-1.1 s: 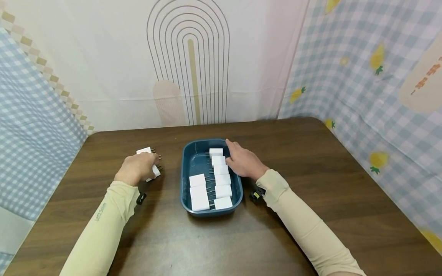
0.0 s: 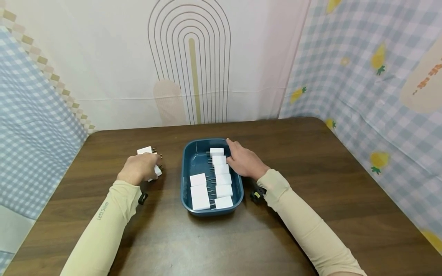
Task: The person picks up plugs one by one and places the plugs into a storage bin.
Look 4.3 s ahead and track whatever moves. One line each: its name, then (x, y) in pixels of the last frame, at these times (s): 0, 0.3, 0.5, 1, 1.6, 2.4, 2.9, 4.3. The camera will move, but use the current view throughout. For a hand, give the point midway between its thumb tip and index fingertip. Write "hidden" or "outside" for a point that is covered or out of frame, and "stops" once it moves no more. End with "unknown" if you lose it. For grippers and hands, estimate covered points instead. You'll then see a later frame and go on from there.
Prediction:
white two-prong plug: (157, 172) (157, 172) (158, 171) (162, 168) (166, 163) (171, 159) (176, 158) (193, 161)
left hand: (159, 173) (159, 173) (160, 171) (164, 169) (169, 163) (177, 158) (182, 158) (199, 160)

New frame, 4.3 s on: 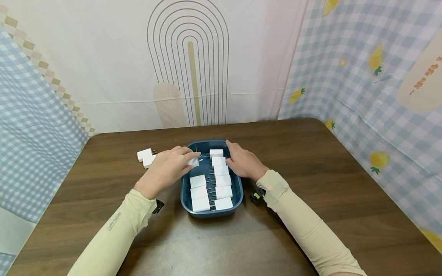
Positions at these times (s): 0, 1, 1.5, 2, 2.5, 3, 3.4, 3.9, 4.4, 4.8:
white two-prong plug: (193, 163) (198, 165) (199, 166) (198, 166) (197, 169) stops
left hand: (199, 161) (203, 164) (204, 164) (204, 165) (203, 169) stops

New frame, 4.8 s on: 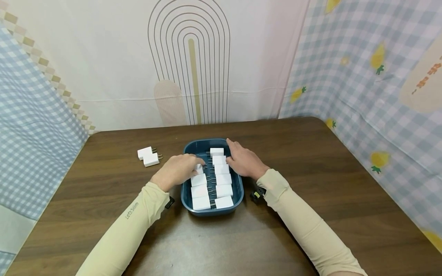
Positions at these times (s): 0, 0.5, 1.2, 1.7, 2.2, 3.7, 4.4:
left hand: (203, 169) (203, 169) (203, 170) (203, 170) (202, 169) (161, 156) (157, 159)

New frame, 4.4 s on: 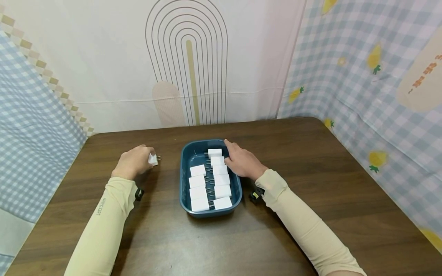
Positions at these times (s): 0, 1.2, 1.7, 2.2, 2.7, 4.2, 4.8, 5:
white two-prong plug: (153, 160) (152, 161) (153, 161) (153, 162) (155, 162) (166, 154) (176, 152) (179, 153)
left hand: (155, 160) (156, 161) (156, 163) (157, 163) (157, 163) (170, 153) (181, 151) (184, 151)

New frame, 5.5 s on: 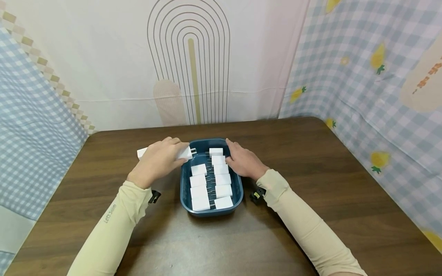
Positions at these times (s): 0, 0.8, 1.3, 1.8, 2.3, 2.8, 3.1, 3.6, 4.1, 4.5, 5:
white two-prong plug: (185, 153) (195, 158) (196, 159) stops
left hand: (190, 152) (199, 157) (200, 159) stops

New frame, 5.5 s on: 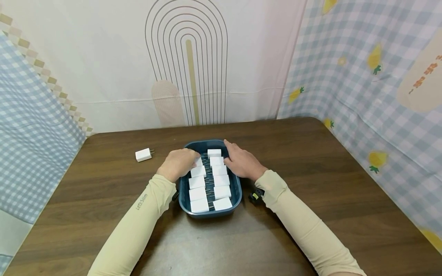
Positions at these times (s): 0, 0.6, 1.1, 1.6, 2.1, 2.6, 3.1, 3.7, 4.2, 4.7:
left hand: (199, 162) (198, 162) (199, 159) (190, 150) (174, 146) (162, 149) (153, 152) (151, 155) (153, 154) (156, 153)

